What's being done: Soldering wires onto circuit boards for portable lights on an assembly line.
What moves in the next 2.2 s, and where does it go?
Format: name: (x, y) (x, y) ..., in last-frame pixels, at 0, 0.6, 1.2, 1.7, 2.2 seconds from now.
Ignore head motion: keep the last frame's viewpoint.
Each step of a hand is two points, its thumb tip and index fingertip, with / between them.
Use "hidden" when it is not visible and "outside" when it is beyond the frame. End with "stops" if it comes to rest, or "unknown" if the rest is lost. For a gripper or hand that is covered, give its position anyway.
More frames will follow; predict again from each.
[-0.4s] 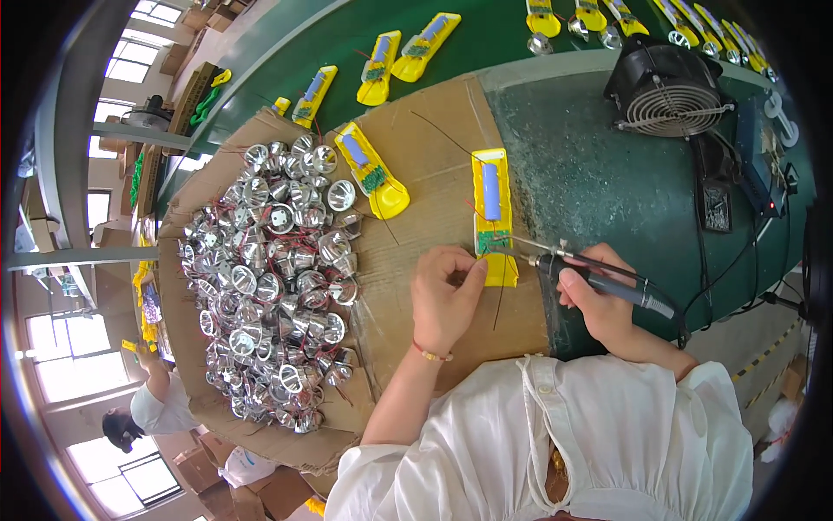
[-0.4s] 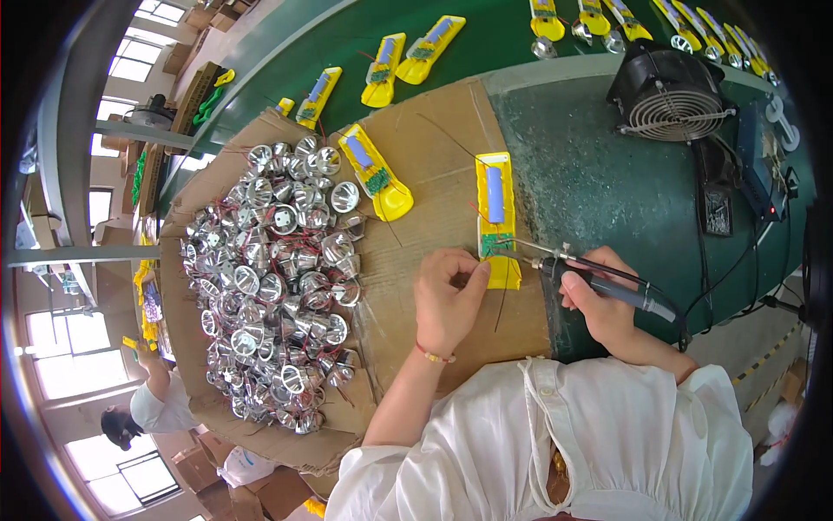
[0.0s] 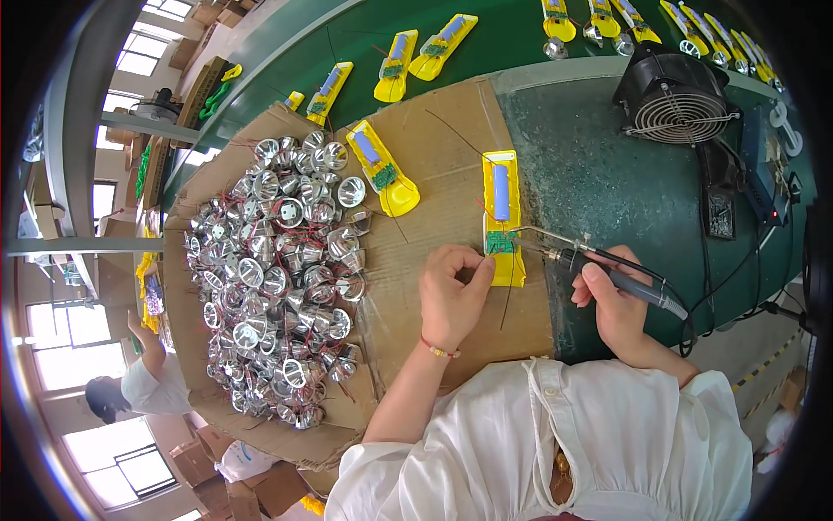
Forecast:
soldering iron with solder feeder: (617, 277) (640, 273) (638, 277) (642, 267) (543, 274)
yellow light housing with battery and circuit board: (502, 218) (507, 216) (529, 27) stops
yellow light housing with battery and circuit board: (441, 47) (441, 47) (449, 51) (489, 223) (505, 254)
silver reflector cup with wires: hidden (496, 312) (525, 67) stops
left hand: (486, 261)/(482, 265) (489, 262)/(481, 265) (454, 86)/(441, 92) (453, 272)/(443, 270) (487, 288)/(485, 276)
right hand: (588, 265)/(589, 260) (626, 263)/(628, 257) (616, 264)/(620, 260) (625, 256)/(625, 246) (527, 295)/(534, 245)

